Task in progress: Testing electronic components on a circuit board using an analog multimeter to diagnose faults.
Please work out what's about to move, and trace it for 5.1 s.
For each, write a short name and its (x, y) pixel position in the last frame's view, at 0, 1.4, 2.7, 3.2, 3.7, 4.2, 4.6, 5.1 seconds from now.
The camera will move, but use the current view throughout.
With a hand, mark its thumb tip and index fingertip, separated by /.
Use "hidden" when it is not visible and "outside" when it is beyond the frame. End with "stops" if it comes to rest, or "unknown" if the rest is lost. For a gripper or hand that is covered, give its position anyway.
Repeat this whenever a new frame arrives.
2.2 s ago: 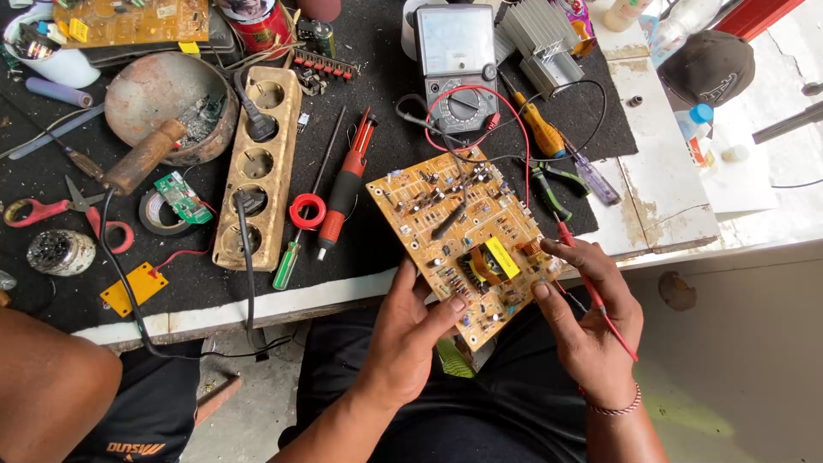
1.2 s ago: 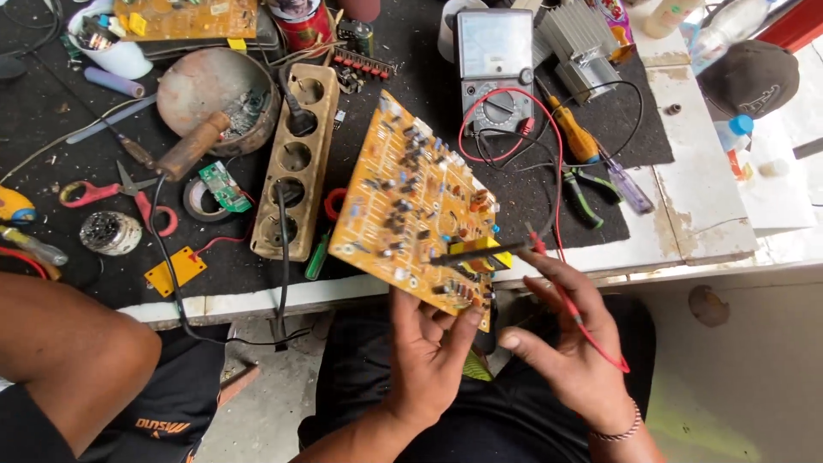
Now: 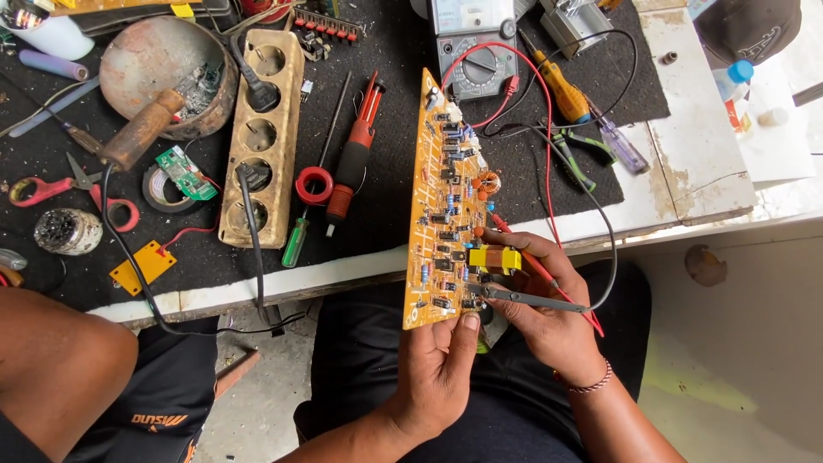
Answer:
orange circuit board: (446, 216) (485, 234) (483, 237) (407, 188) (415, 197) (436, 212) (439, 207) (440, 205)
red multimeter probe: (522, 252) (537, 253) (538, 259) (545, 231) (562, 252) (571, 234) (558, 240) (536, 241)
black multimeter probe: (517, 297) (512, 311) (510, 313) (466, 265) (461, 264) (467, 257) (454, 264) (451, 266)
left hand: (472, 321)/(454, 269) (463, 303)/(462, 249) (449, 320)/(458, 249) (435, 278)/(426, 236) (434, 283)/(429, 240) (439, 283)/(439, 254) (420, 273)/(405, 228) (423, 275)/(408, 292)
right hand: (490, 297)/(500, 239) (498, 266)/(506, 233) (494, 270)/(506, 231) (503, 259)/(517, 208) (536, 260)/(540, 252) (538, 261)/(545, 229) (519, 269)/(527, 226) (503, 276)/(510, 231)

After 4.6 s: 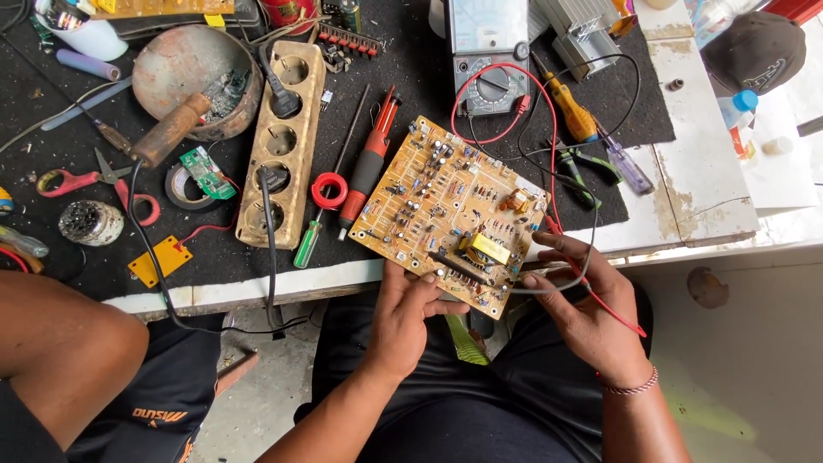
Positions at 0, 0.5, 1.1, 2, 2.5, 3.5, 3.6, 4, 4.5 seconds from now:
orange circuit board: (450, 216) (452, 214) (461, 235) stops
red multimeter probe: (566, 253) (545, 253) (575, 262) (625, 328) (564, 323) (575, 314) stops
black multimeter probe: (464, 271) (462, 273) (478, 285) (476, 295) (479, 294) (494, 297) stops
left hand: (429, 279)/(416, 235) (432, 281)/(416, 297) (436, 293)/(448, 307) (401, 291)/(389, 265) (405, 297)/(401, 252) (420, 230)/(382, 176) (424, 224)/(387, 173) (424, 223)/(392, 172) (423, 224)/(398, 173)
right hand: (527, 279)/(536, 239) (511, 285)/(519, 243) (545, 287)/(550, 258) (607, 292)/(582, 303) (524, 309)/(514, 295) (537, 293)/(531, 294) stops

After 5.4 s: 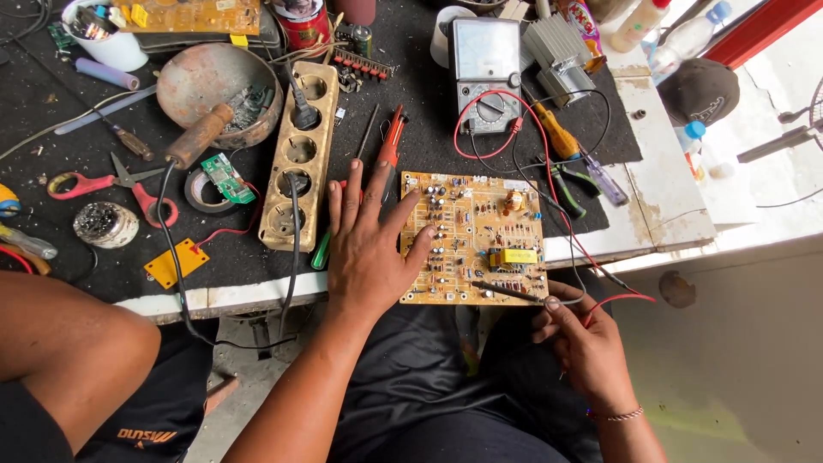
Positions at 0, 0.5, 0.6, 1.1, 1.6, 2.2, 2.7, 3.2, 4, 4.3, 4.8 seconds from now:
red multimeter probe: (580, 334) (590, 335) (591, 330) (580, 270) (554, 236) (540, 238) (545, 237) (600, 305) (583, 229) (555, 218) (537, 224)
black multimeter probe: (508, 292) (508, 294) (507, 293) (499, 273) (500, 253) (503, 253) (511, 246) (501, 239) (493, 221) (496, 213) (500, 208)
left hand: (429, 228)/(421, 194) (430, 229)/(424, 197) (428, 230)/(423, 197) (439, 228)/(422, 201) (462, 255)/(431, 206) (465, 264)/(436, 211) (491, 279)/(476, 246) (485, 258)/(479, 250) (480, 256)/(477, 245) stops
right hand: (552, 301)/(543, 287) (569, 304)/(554, 289) (565, 303)/(550, 282) (522, 254)/(520, 237) (494, 224)/(496, 218) (485, 229)/(485, 226) (497, 226)/(495, 227) (616, 266)/(557, 271) (570, 234)/(568, 218) (549, 216)/(544, 213) (527, 223)/(522, 213)

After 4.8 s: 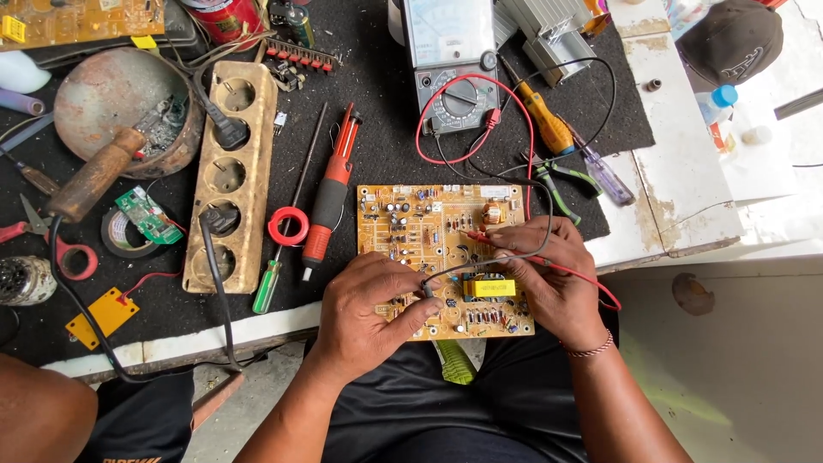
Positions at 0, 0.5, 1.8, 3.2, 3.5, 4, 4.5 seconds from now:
red multimeter probe: (512, 251) (511, 252) (521, 252) (532, 247) (525, 247) stops
black multimeter probe: (426, 289) (426, 290) (426, 291) (428, 291) (442, 293) (425, 284) (433, 285)
right hand: (499, 250)/(494, 237) (503, 260)/(495, 245) (512, 252)/(505, 244) (528, 246)/(522, 242) stops

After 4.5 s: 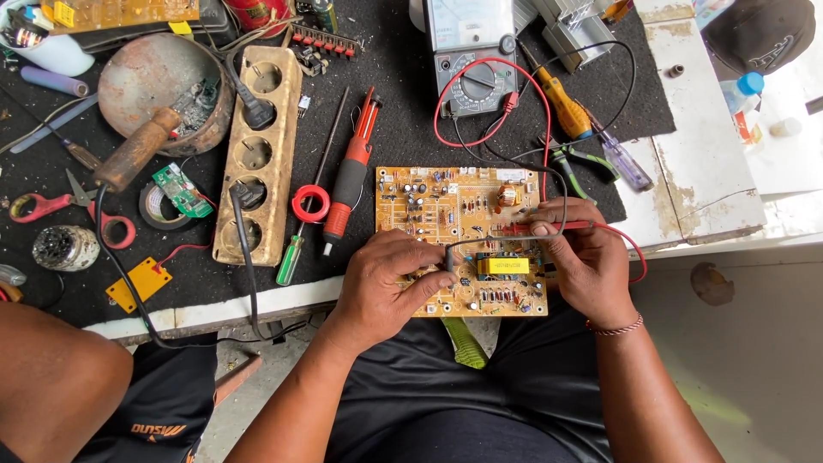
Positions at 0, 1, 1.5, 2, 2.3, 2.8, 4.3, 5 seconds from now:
black multimeter probe: (449, 258) (418, 238) (419, 235) (417, 230) (421, 230) (409, 225) (423, 240) (425, 230)
left hand: (455, 271)/(455, 257) (427, 249)/(427, 236) (427, 246)/(427, 236) (422, 243)/(423, 232) (422, 240)/(423, 228) (417, 235)/(412, 229) (435, 245)/(432, 239) (437, 242)/(438, 229)

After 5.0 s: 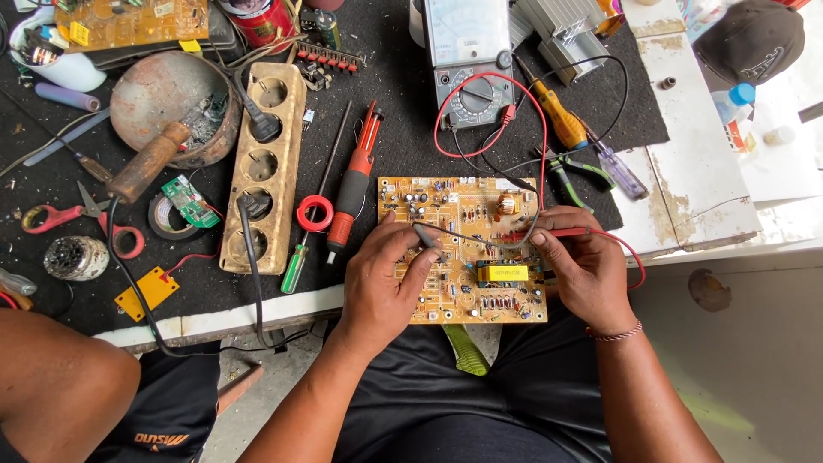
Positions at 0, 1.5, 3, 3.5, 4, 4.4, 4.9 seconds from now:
orange circuit board: (460, 250) (460, 250) (446, 270) (466, 270) stops
red multimeter probe: (547, 234) (479, 228) (526, 262) (587, 227) (573, 202) (560, 184) (572, 187)
black multimeter probe: (427, 238) (429, 251) (464, 163) (478, 161) (465, 159) (396, 23) (516, 161)
left hand: (439, 250)/(439, 237) (436, 269)/(436, 259) (472, 187)/(478, 173) (484, 177)/(490, 167) (475, 168)/(474, 160) (413, 32)/(420, 48) (527, 172)/(527, 160)
right hand: (538, 233)/(535, 229) (435, 278)/(451, 252) (498, 310)/(504, 281) (545, 257)/(553, 233) (527, 205)/(534, 196) (530, 202)/(534, 189) (562, 199)/(552, 177)

